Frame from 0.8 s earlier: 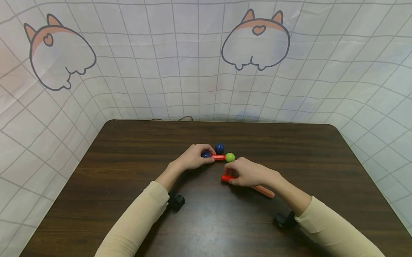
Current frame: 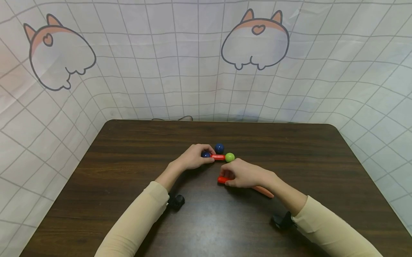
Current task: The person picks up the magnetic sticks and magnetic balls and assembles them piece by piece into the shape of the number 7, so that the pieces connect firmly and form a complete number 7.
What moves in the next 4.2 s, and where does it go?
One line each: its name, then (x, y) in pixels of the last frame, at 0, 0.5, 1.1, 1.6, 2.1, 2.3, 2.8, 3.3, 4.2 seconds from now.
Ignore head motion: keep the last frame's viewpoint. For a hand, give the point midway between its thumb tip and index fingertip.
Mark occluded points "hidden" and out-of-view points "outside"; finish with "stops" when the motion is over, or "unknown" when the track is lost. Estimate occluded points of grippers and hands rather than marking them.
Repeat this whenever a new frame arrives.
right hand: (223, 180) (222, 181) (224, 181) (224, 182) (226, 182) (226, 181) (228, 180) (227, 180) (233, 172)

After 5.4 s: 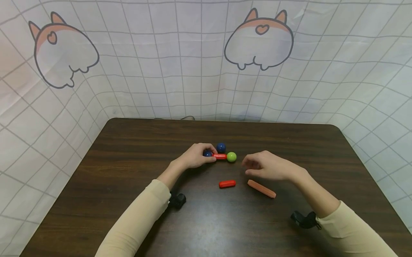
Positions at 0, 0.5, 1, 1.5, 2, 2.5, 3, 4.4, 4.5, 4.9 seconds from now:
right hand: (242, 169) (245, 168) (245, 168) (245, 169) (247, 168) (253, 171) (253, 181) (254, 187) (254, 187) (253, 183)

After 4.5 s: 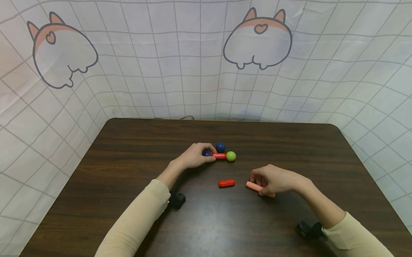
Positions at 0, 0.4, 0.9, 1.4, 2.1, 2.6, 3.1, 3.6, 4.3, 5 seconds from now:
long peach magnetic stick: (260, 189) (258, 185) (254, 181) (250, 179) (245, 180) (242, 177) stops
right hand: (253, 186) (253, 182) (248, 178) (243, 174) (238, 174) (236, 172) stops

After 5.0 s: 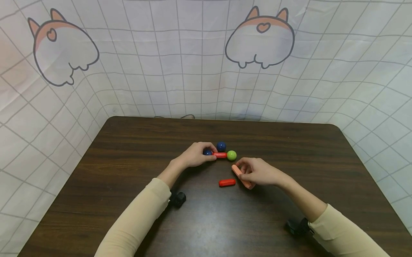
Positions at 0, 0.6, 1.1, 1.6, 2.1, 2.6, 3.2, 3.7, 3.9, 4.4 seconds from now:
long peach magnetic stick: (242, 176) (242, 174) (241, 171) (240, 170) (236, 170) stops
right hand: (236, 170) (237, 168) (236, 164) (235, 163) (232, 163) stops

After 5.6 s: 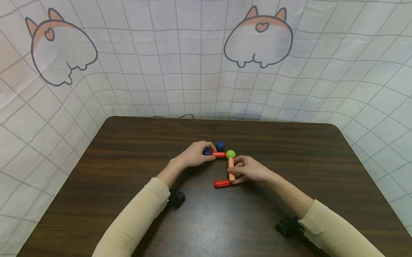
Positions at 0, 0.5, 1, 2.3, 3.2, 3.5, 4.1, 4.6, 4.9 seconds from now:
left hand: (215, 154) (214, 154) (213, 153) (220, 175) (220, 184) (221, 185) (221, 186) (221, 183) (222, 182)

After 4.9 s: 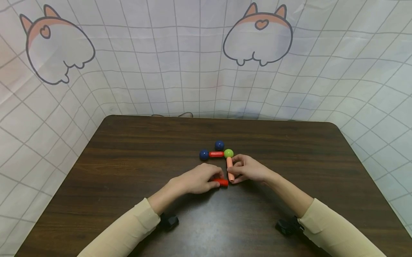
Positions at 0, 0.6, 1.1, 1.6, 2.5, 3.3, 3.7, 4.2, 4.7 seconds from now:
short red magnetic stick: (220, 182) (220, 178) (218, 175) (217, 172) (218, 166) (217, 164) (216, 159) (216, 157) (215, 155)
left hand: (221, 181) (221, 177) (220, 174) (218, 170) (219, 165) (217, 163) (217, 158) stops

